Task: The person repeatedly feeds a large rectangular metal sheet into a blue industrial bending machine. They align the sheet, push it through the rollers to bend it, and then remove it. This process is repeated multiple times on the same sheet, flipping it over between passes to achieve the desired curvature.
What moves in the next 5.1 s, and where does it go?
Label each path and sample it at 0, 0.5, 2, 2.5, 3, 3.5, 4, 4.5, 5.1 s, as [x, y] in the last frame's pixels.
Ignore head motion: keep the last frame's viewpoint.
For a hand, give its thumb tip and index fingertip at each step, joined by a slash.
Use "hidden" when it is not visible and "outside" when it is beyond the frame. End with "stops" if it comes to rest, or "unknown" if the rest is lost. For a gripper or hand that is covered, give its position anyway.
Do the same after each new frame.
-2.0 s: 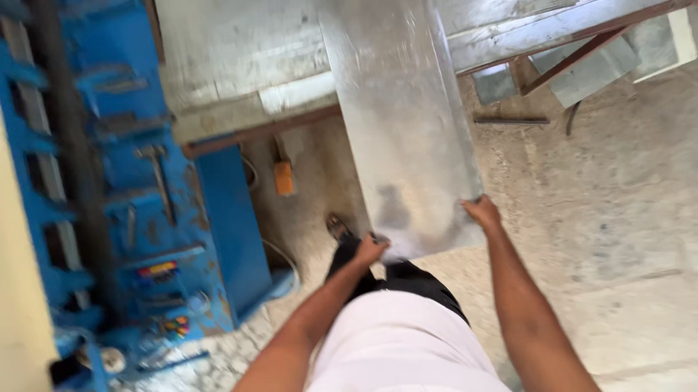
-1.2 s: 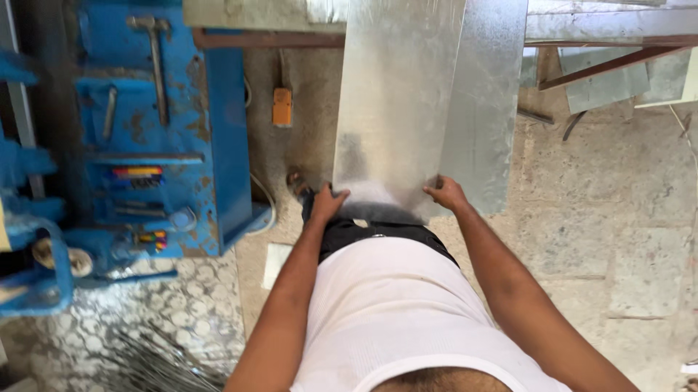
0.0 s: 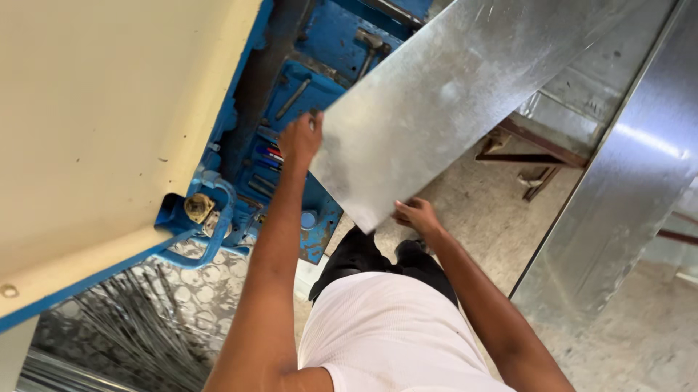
long galvanized metal sheet: [480, 71] [483, 12] [458, 36] [453, 39] outside [502, 4] outside outside [454, 11]
left hand: [321, 116]/[313, 125] [331, 164]/[318, 156] [312, 172]/[296, 184] [305, 176]/[302, 185] [315, 186]/[313, 189] [326, 186]/[325, 195] [329, 179]/[327, 189] [323, 186]/[320, 196] [322, 179]/[324, 185]
right hand: [398, 202]/[398, 206] [417, 159]/[418, 157] [454, 131]/[437, 99] [459, 122]/[439, 99] [454, 122]/[437, 100] [459, 119]/[440, 99] [463, 115]/[445, 95] [460, 133]/[447, 102] [455, 116]/[446, 75]

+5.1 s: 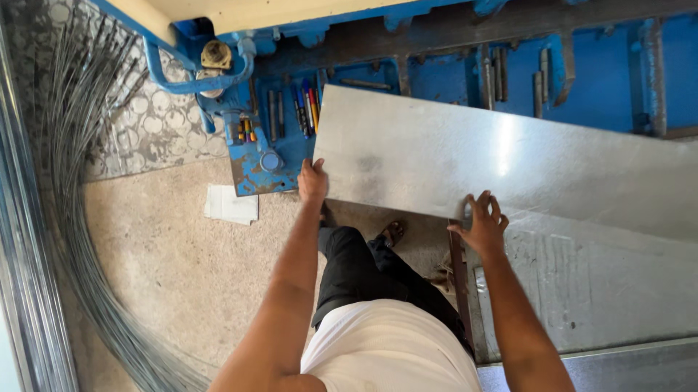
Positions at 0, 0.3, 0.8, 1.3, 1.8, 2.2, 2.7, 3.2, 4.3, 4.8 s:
long galvanized metal sheet: [523, 169] [520, 172] [521, 141] [501, 163] [501, 98] [467, 102] [447, 94] [479, 99] [440, 96] [419, 110]
left hand: [319, 160]/[313, 165] [321, 177]/[320, 183] [292, 173]/[294, 181] [275, 215]/[281, 226] [271, 157]/[274, 165] [266, 152]/[269, 160] [262, 145]/[269, 157] [263, 142]/[264, 144] [276, 99]/[275, 103] [279, 103]/[268, 111]
right hand: [447, 227]/[471, 197] [445, 206]/[477, 172] [453, 165]/[464, 152] [429, 175]/[442, 157] [414, 167]/[426, 144] [410, 163]/[420, 139] [422, 145]/[433, 124] [413, 138]/[426, 118] [486, 80]/[493, 83] unknown

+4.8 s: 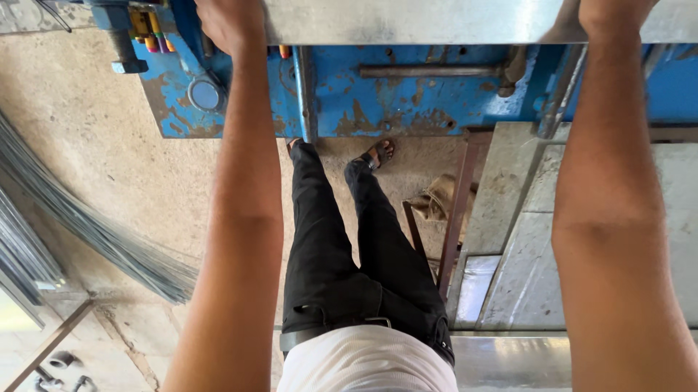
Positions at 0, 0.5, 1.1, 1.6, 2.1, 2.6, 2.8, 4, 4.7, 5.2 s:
long galvanized metal sheet: [458, 17] [442, 10] outside outside outside outside outside outside outside outside

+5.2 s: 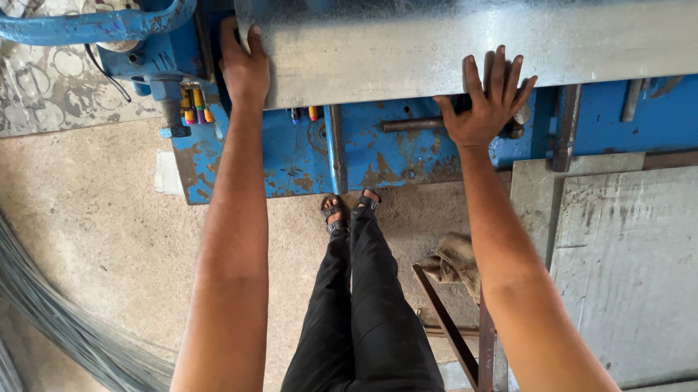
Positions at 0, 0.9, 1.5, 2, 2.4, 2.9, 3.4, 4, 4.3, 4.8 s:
long galvanized metal sheet: [474, 44] [472, 51] [469, 52] [469, 50] [466, 54] [466, 53] [465, 57] [466, 55] [469, 54] [576, 40]
left hand: [256, 30]/[239, 19] [254, 27]/[233, 9] [253, 26]/[233, 10] [254, 26]/[228, 13] [256, 26]/[229, 22] [259, 26]/[239, 30] [260, 27]/[243, 39] [261, 26]/[243, 33] [261, 24]/[236, 22] [266, 54]/[241, 59]
right hand: [435, 95]/[469, 56] [437, 94]/[473, 55] [437, 93]/[473, 58] [438, 92]/[474, 56] [439, 90]/[476, 53] [440, 89]/[476, 50] [440, 89]/[475, 51] [442, 89]/[477, 51] [441, 90]/[479, 51] [435, 118]/[467, 78]

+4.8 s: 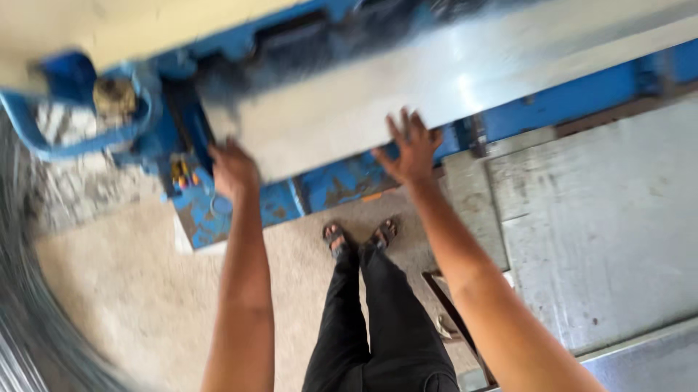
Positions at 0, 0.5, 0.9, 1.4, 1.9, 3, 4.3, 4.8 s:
long galvanized metal sheet: [469, 65] [549, 104] [629, 196] [647, 159] [647, 159] hidden hidden hidden
long galvanized metal sheet: [649, 368] [649, 368] [649, 368] [649, 368] [527, 269] [482, 264] outside [539, 359]
left hand: [230, 136]/[213, 144] [292, 191]/[280, 188] [434, 284]/[427, 286] [470, 276]/[463, 273] [355, 317]/[351, 314] [337, 371]/[338, 344] outside outside/[369, 390]
right hand: [373, 151]/[389, 115] [420, 206]/[426, 189] [531, 277]/[541, 267] [512, 350]/[529, 348] outside outside outside outside

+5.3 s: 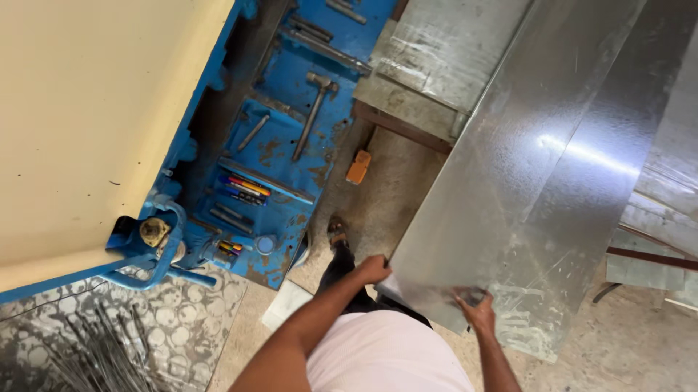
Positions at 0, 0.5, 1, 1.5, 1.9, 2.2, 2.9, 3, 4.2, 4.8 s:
long galvanized metal sheet: [521, 142] [416, 93] [423, 60] [439, 38] [426, 66] [416, 63] [416, 76] [413, 82] [348, 77] [301, 86]
left hand: [394, 271]/[388, 267] [287, 188]/[276, 188] [314, 220]/[294, 212] [345, 221]/[304, 207] [353, 214]/[339, 188] [349, 208]/[334, 189] [349, 206]/[336, 191] [353, 207]/[338, 190] [300, 224]/[271, 244] [257, 222]/[244, 239]
right hand: [452, 292]/[484, 287] [369, 233]/[380, 229] [366, 214]/[370, 212] [419, 159]/[425, 135] [405, 180]/[370, 143] [407, 175]/[363, 149] [393, 165]/[369, 156] [393, 165]/[369, 155] [372, 157]/[344, 133] [323, 153]/[300, 130]

